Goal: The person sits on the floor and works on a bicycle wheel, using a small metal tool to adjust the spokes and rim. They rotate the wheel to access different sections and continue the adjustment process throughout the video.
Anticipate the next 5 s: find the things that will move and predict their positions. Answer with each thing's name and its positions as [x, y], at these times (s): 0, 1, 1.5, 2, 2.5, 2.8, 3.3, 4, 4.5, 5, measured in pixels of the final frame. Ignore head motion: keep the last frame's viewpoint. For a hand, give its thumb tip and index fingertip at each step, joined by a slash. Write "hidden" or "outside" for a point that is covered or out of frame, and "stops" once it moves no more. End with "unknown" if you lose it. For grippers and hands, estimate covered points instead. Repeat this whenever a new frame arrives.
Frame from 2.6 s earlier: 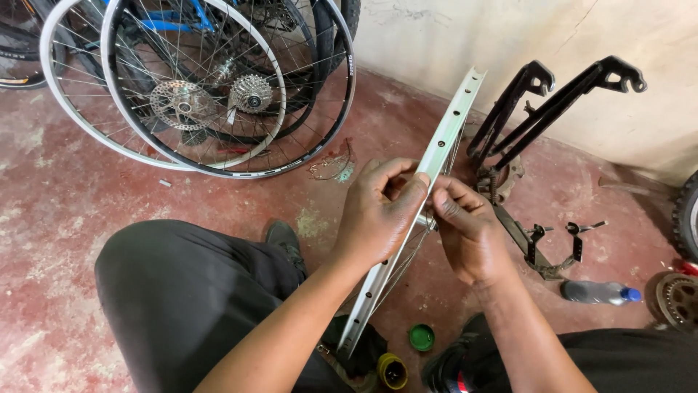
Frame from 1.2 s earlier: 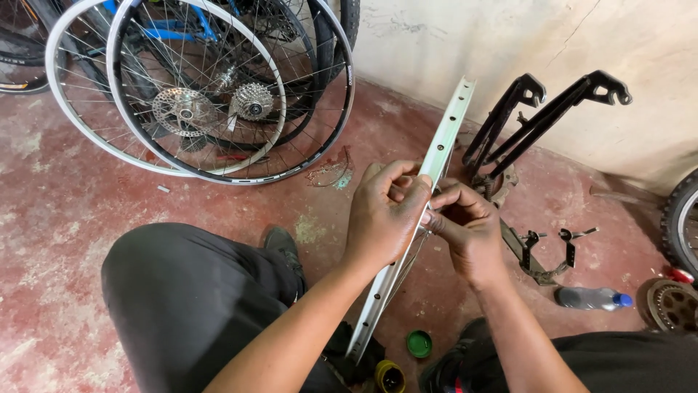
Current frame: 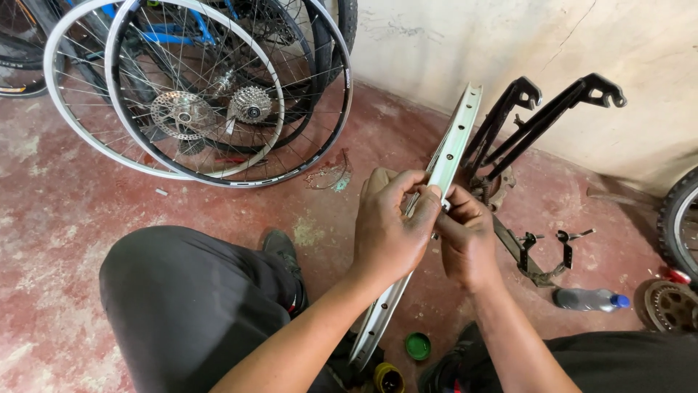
silver spoked bicycle wheel: [418, 224] [416, 224] [419, 223] [419, 224] [417, 225] [419, 226] [417, 224] [431, 219] [428, 220] [432, 194]
round metal spoke wrench: [445, 204] [443, 200] [446, 205] [447, 201] [486, 196] [468, 229] hidden hidden hidden hidden
left hand: [434, 195]/[433, 185] [434, 193]/[432, 182] [435, 195]/[432, 185] [437, 189]/[434, 186] [437, 176]/[445, 214] [430, 170]/[442, 208] [488, 209]/[441, 167] [479, 231]/[430, 151] [477, 208]/[448, 154] [448, 216]/[424, 172]
right hand: [421, 209]/[425, 198] [425, 212]/[439, 202] [425, 204]/[454, 204] [429, 207]/[443, 197] [485, 194]/[495, 189] [463, 206]/[461, 206] [429, 244]/[430, 247] [461, 249]/[454, 231] [480, 225]/[471, 221] [473, 233]/[470, 227]

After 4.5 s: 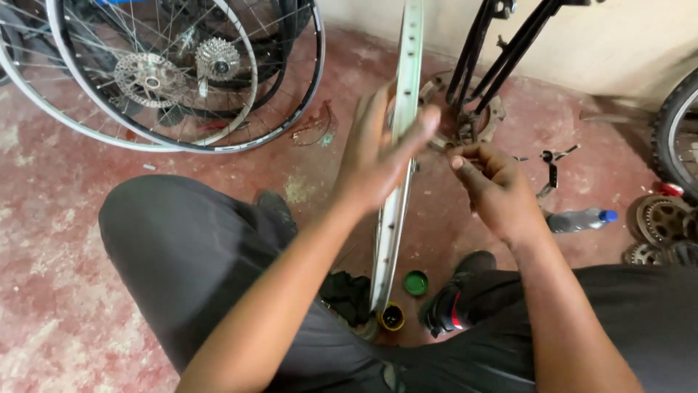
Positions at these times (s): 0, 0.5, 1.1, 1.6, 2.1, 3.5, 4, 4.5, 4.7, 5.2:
silver spoked bicycle wheel: [399, 158] [403, 133] [417, 139] [415, 128] [407, 132] [410, 190] [408, 187] [412, 181] [415, 175] [414, 175]
round metal spoke wrench: hidden hidden [447, 207] [457, 179] [445, 187] hidden hidden hidden hidden hidden
left hand: [444, 137]/[416, 87] [420, 153]/[394, 111] [430, 164]/[429, 162] [387, 173]/[393, 202] [394, 177]/[421, 198] [428, 165]/[435, 159] [419, 153]/[441, 146] [431, 140]/[448, 119] [434, 138]/[447, 115] [430, 128]/[444, 103]
right hand: [459, 163]/[450, 161] [453, 173]/[451, 168] [412, 220]/[420, 222] [430, 162]/[431, 181] [415, 169]/[422, 158] [449, 167]/[439, 177] [439, 179]/[434, 203] [449, 159]/[448, 202] [452, 156]/[455, 201] [446, 148]/[452, 194]

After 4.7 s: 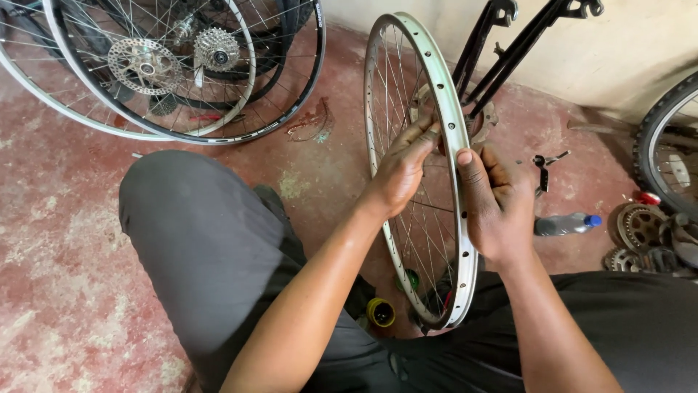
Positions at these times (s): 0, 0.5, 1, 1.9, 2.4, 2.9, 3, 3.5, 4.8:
left hand: [440, 135]/[452, 114] [436, 125]/[448, 102] [435, 125]/[453, 114] [432, 123]/[448, 101] [432, 123]/[450, 107] [436, 127]/[455, 112] [434, 129]/[454, 113] [429, 126]/[453, 107] [422, 129]/[446, 119]
right hand: [463, 151]/[463, 196] [457, 143]/[460, 189] [455, 136]/[457, 182] [454, 138]/[452, 176] [451, 134]/[453, 176] [458, 136]/[455, 174] [454, 141]/[455, 182] [449, 144]/[455, 187] [452, 151]/[437, 180]

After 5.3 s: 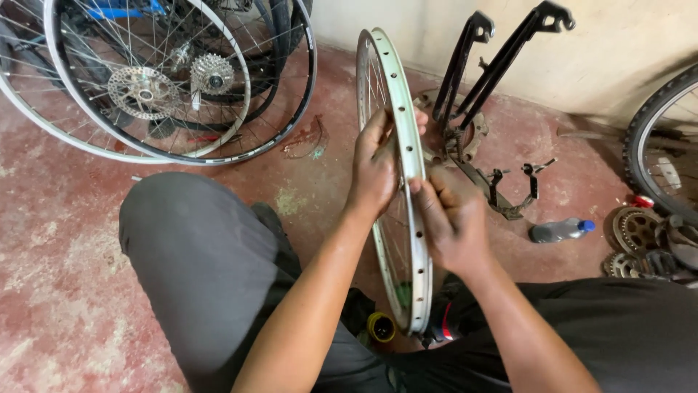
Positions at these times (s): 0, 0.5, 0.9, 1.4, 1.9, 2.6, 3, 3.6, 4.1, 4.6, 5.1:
silver spoked bicycle wheel: [396, 180] [392, 161] [391, 166] [389, 172] [398, 180] [390, 180] [389, 183] [382, 185] [374, 185] stops
round metal spoke wrench: hidden hidden hidden hidden hidden hidden hidden [418, 164] [426, 158] [434, 166] [435, 173]
left hand: [407, 120]/[419, 112] [410, 142]/[419, 130] [407, 138]/[425, 131] [393, 135]/[396, 122] [412, 145]/[421, 140] [407, 151]/[412, 146] [404, 154]/[407, 151] [380, 157]/[381, 156] [367, 155]/[368, 160] [362, 158]/[357, 162] [362, 154]/[358, 158]
right hand: [413, 179]/[425, 214] [418, 183]/[420, 202] [408, 186]/[417, 214] [415, 207]/[424, 224] [416, 208]/[441, 222] [420, 199]/[442, 221] [411, 203]/[427, 231] [411, 182]/[417, 148] [413, 178]/[434, 135] [419, 192]/[441, 140] [456, 157]/[425, 152]

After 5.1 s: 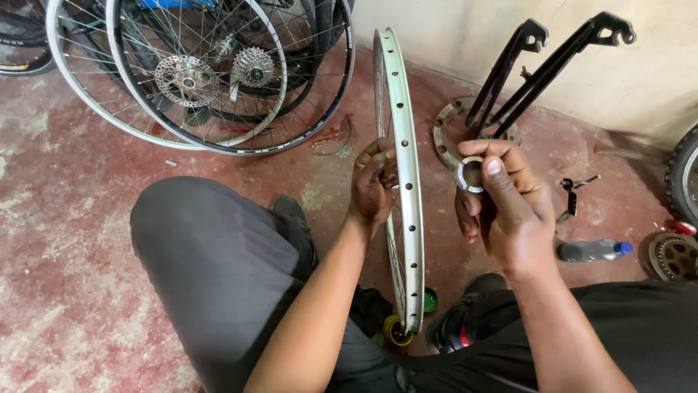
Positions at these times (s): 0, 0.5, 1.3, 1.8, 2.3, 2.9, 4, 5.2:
silver spoked bicycle wheel: [399, 183] [399, 183] [395, 168] [388, 158] [390, 169] [404, 177] [422, 196] [434, 195]
round metal spoke wrench: [472, 174] [467, 172] [500, 149] [487, 98] [470, 88] [445, 125] [393, 163] [395, 166]
left hand: [395, 152]/[390, 156] [394, 153]/[389, 162] [410, 141]/[412, 147] [387, 115]/[389, 97] [383, 137]/[383, 146] [384, 121]/[397, 121] [372, 151]/[385, 148] [374, 149]/[384, 151]
right hand: [496, 159]/[463, 152] [479, 178]/[466, 143] [480, 151]/[511, 123] [473, 111]/[485, 77] [458, 98]/[472, 61] [435, 142]/[442, 108] [405, 161]/[399, 191] [403, 164]/[398, 186]

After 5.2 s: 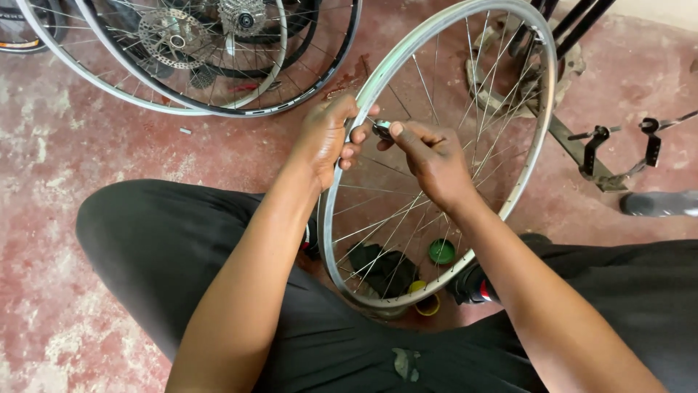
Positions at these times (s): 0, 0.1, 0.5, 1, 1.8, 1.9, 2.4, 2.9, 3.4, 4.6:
silver spoked bicycle wheel: [440, 158] [440, 160] [444, 157] [444, 157] [441, 156] [440, 156] [443, 159] [442, 163] [446, 169] [442, 173]
left hand: [358, 109]/[376, 108] [359, 109]/[376, 109] [362, 108]/[383, 104] [365, 110]/[383, 101] [365, 109]/[382, 104] [365, 109]/[382, 105] [374, 110]/[376, 113] [372, 111]/[379, 115] [377, 115]/[380, 117] [381, 115]/[382, 123]
right hand: [393, 125]/[388, 152] [392, 125]/[389, 151] [393, 118]/[381, 141] [392, 121]/[381, 135] [392, 126]/[385, 133] [391, 127]/[384, 134] [389, 131]/[393, 118] [385, 142]/[388, 127] [376, 136]/[381, 132] [394, 140]/[399, 123]

